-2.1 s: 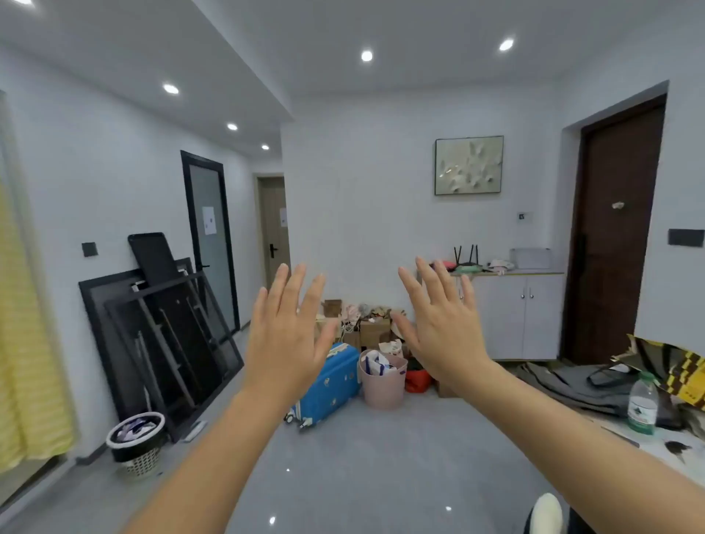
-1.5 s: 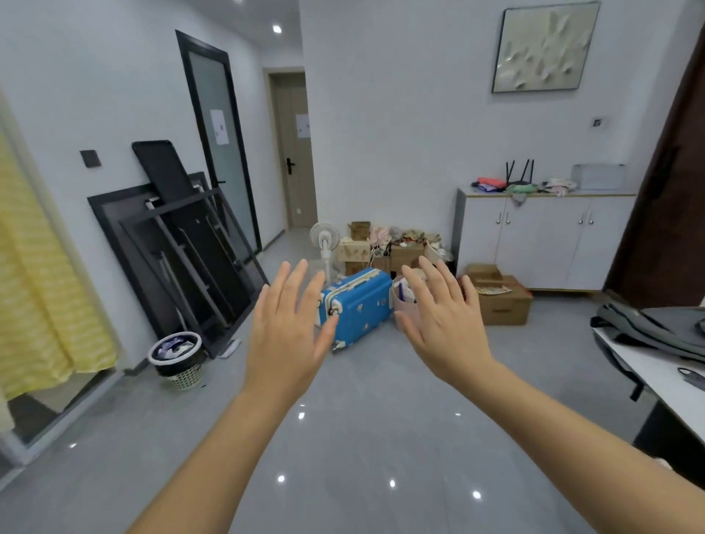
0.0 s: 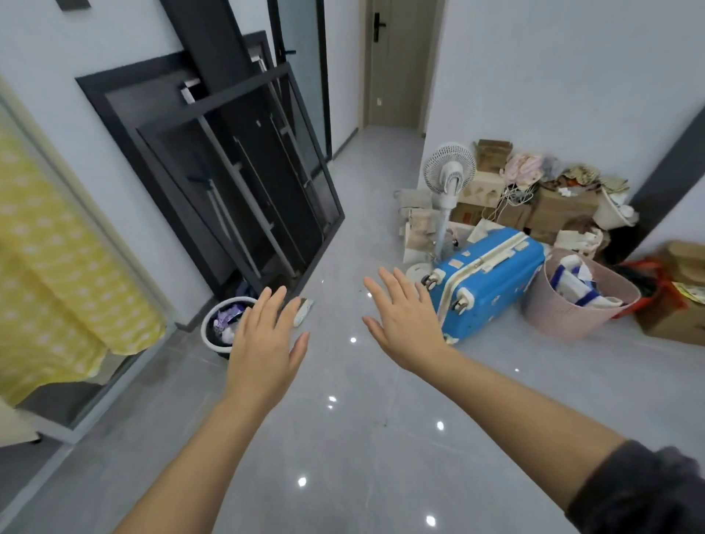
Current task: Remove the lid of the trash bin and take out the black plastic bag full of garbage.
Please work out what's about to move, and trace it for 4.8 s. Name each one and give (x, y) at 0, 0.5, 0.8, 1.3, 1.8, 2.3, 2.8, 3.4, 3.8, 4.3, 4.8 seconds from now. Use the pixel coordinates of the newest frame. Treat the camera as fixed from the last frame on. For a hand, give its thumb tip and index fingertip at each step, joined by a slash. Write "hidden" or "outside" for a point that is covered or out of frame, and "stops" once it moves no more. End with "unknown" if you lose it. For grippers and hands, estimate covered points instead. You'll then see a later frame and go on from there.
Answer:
white plastic ring lid: (232, 324) (232, 324) (232, 324) (232, 324) (234, 325) (236, 327) (235, 322) (277, 317) (310, 339) (309, 359) (308, 360)
left hand: (304, 332)/(294, 304) (238, 287)/(233, 271) (215, 286)/(210, 273) (203, 298)/(202, 295) (208, 322)/(203, 320) (205, 326)/(204, 329) (203, 315)/(202, 316) (250, 301)/(251, 306) (281, 338)/(282, 336) (282, 362)/(286, 361) (281, 364)/(288, 363)
right hand: (365, 313)/(369, 276) (288, 277)/(289, 256) (266, 274)/(267, 258) (241, 291)/(249, 283) (258, 315)/(265, 313) (266, 314)/(269, 313) (265, 313)/(268, 308) (307, 320)/(305, 324) (336, 345)/(337, 347) (335, 365)/(333, 366) (333, 369)/(332, 369)

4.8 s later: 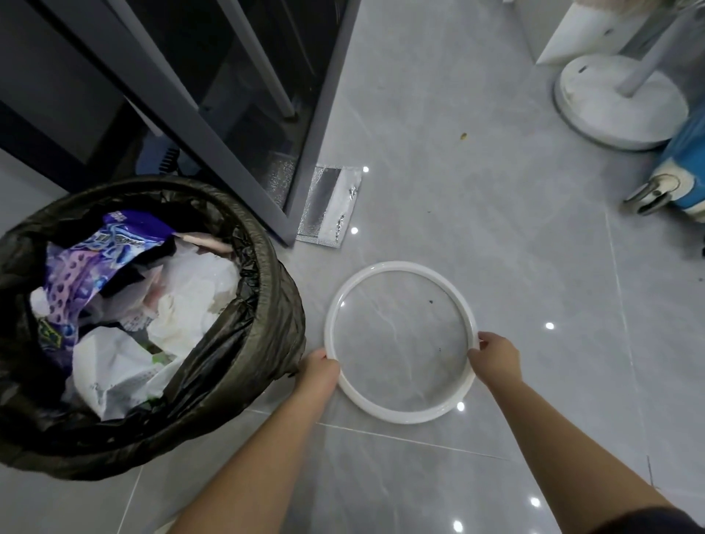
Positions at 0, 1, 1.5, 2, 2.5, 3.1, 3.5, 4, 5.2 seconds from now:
black garbage bag: (138, 325) (138, 325) (138, 325) (141, 319) (130, 322) (104, 342) (38, 355) (55, 344) (68, 323)
left hand: (331, 371)/(345, 357) (286, 251)/(302, 235) outside (68, 403)/(69, 403) (149, 461)/(178, 439) (120, 492)/(133, 492) (4, 457)/outside outside outside
right hand: (480, 359)/(472, 357) (369, 279)/(362, 266) (285, 307)/(283, 317) (279, 341)/(276, 353) (256, 407)/(243, 402) (253, 414)/(237, 414) (241, 376)/(223, 371) (259, 293)/(243, 313) (271, 170)/(251, 159)

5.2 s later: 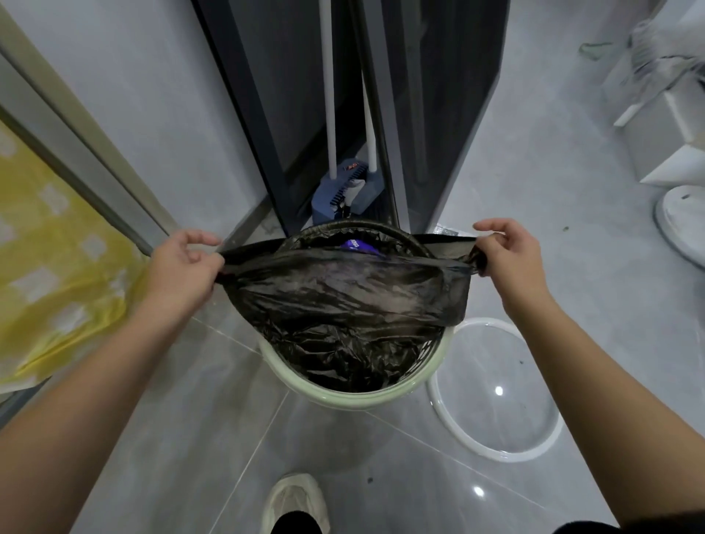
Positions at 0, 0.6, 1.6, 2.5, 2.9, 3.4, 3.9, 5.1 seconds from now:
black garbage bag: (348, 303) (348, 300) (360, 302) (357, 308) (333, 314) (323, 328) (319, 341) (339, 269)
left hand: (214, 258)/(219, 243) (211, 235)/(218, 225) (267, 321)/(259, 242) (297, 241)/(308, 249) (316, 238)/(322, 231) (275, 260)/(280, 259) (315, 271)/(319, 276) (238, 299)/(242, 308)
right hand: (482, 240)/(474, 231) (478, 220)/(466, 216) (461, 256)/(465, 251) (422, 257)/(410, 264) (319, 308)/(314, 247) (338, 263)/(341, 290) (282, 293)/(310, 283) (378, 164)/(401, 178)

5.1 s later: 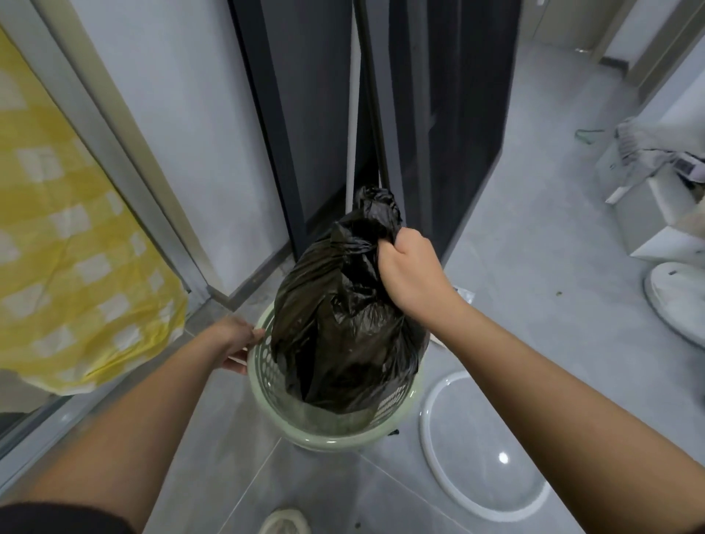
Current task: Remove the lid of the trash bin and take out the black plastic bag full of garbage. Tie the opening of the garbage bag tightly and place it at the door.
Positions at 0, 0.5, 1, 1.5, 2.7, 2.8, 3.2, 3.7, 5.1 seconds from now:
white plastic ring lid: (489, 445) (489, 445) (489, 445) (489, 444) (510, 345) (507, 335) (418, 325) (333, 352) (311, 318)
black garbage bag: (347, 317) (449, 309) (602, 397) (574, 449) (602, 447) (600, 442) (546, 404) (460, 390) (459, 405)
left hand: (258, 334)/(260, 342) (305, 300)/(291, 285) (467, 336)/(455, 344) (441, 426)/(425, 418) (513, 306)/(508, 293) (498, 289)/(492, 277) (360, 266)/(350, 264) (254, 317)/(246, 311) (366, 294)/(369, 274)
right hand: (382, 242)/(397, 255) (496, 235)/(505, 256) (640, 342)/(666, 368) (609, 422)/(622, 446) (626, 405)/(646, 430) (618, 396)/(636, 421) (568, 363)/(582, 383) (484, 356)/(495, 375) (493, 384)/(499, 398)

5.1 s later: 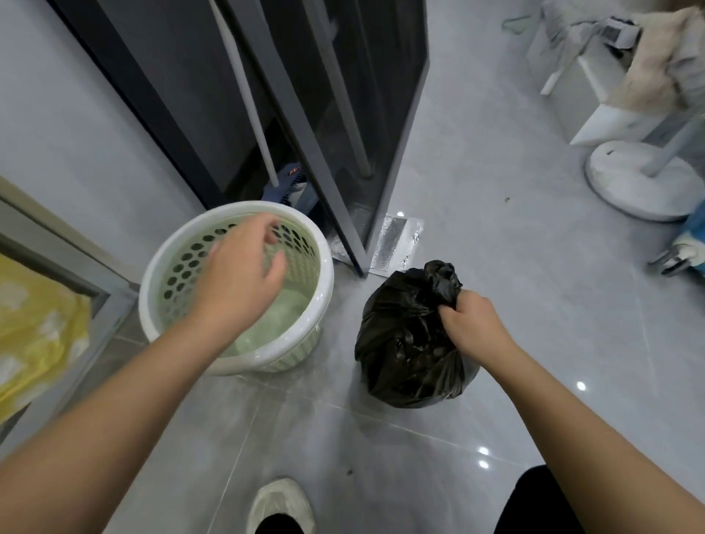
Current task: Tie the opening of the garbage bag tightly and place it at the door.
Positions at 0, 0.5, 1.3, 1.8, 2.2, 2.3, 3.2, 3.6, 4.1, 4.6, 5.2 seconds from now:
black garbage bag: (414, 338) (450, 359) (448, 351) (446, 366) (443, 367) (439, 362) (437, 359) (435, 362) (434, 361) (442, 370) (437, 369)
left hand: (279, 247)/(278, 223) (408, 327)/(421, 332) (451, 344)/(451, 328) (463, 348)/(470, 329) (449, 341)/(455, 336) (446, 342)/(456, 335) (438, 322)/(446, 290) (433, 318)/(444, 315) (419, 312)/(425, 296) (404, 334)/(399, 331) (404, 333)/(416, 337)
right hand: (444, 307)/(452, 320) (457, 319)/(469, 331) (488, 346)/(493, 344) (479, 325)/(482, 321) (511, 337)/(518, 293) (483, 358)/(483, 311) (459, 326)/(462, 312) (433, 334)/(434, 319) (442, 318)/(434, 327) (433, 350)/(432, 323) (428, 357)/(425, 326)

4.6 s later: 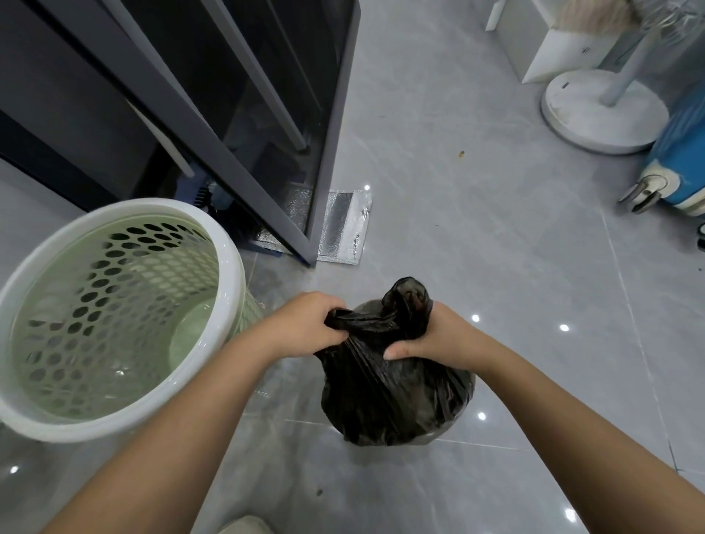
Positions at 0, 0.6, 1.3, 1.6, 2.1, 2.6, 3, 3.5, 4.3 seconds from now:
black garbage bag: (393, 374) (387, 374) (377, 361) (369, 386) (384, 387) (392, 373) (394, 371) (395, 371) (432, 432)
left hand: (347, 335)/(337, 335) (347, 334)/(358, 338) (341, 316)/(340, 309) (343, 310)/(346, 303) (349, 304)/(347, 283) (351, 348)/(354, 355) (369, 344)/(371, 352) (372, 343)/(375, 355) (339, 403)/(360, 343)
right hand: (379, 352)/(376, 318) (374, 361)/(366, 324) (375, 321)/(369, 320) (369, 329)/(355, 323) (355, 353)/(350, 351) (376, 316)/(366, 324) (380, 306)/(370, 315) (380, 322)/(369, 334) (346, 385)/(342, 394)

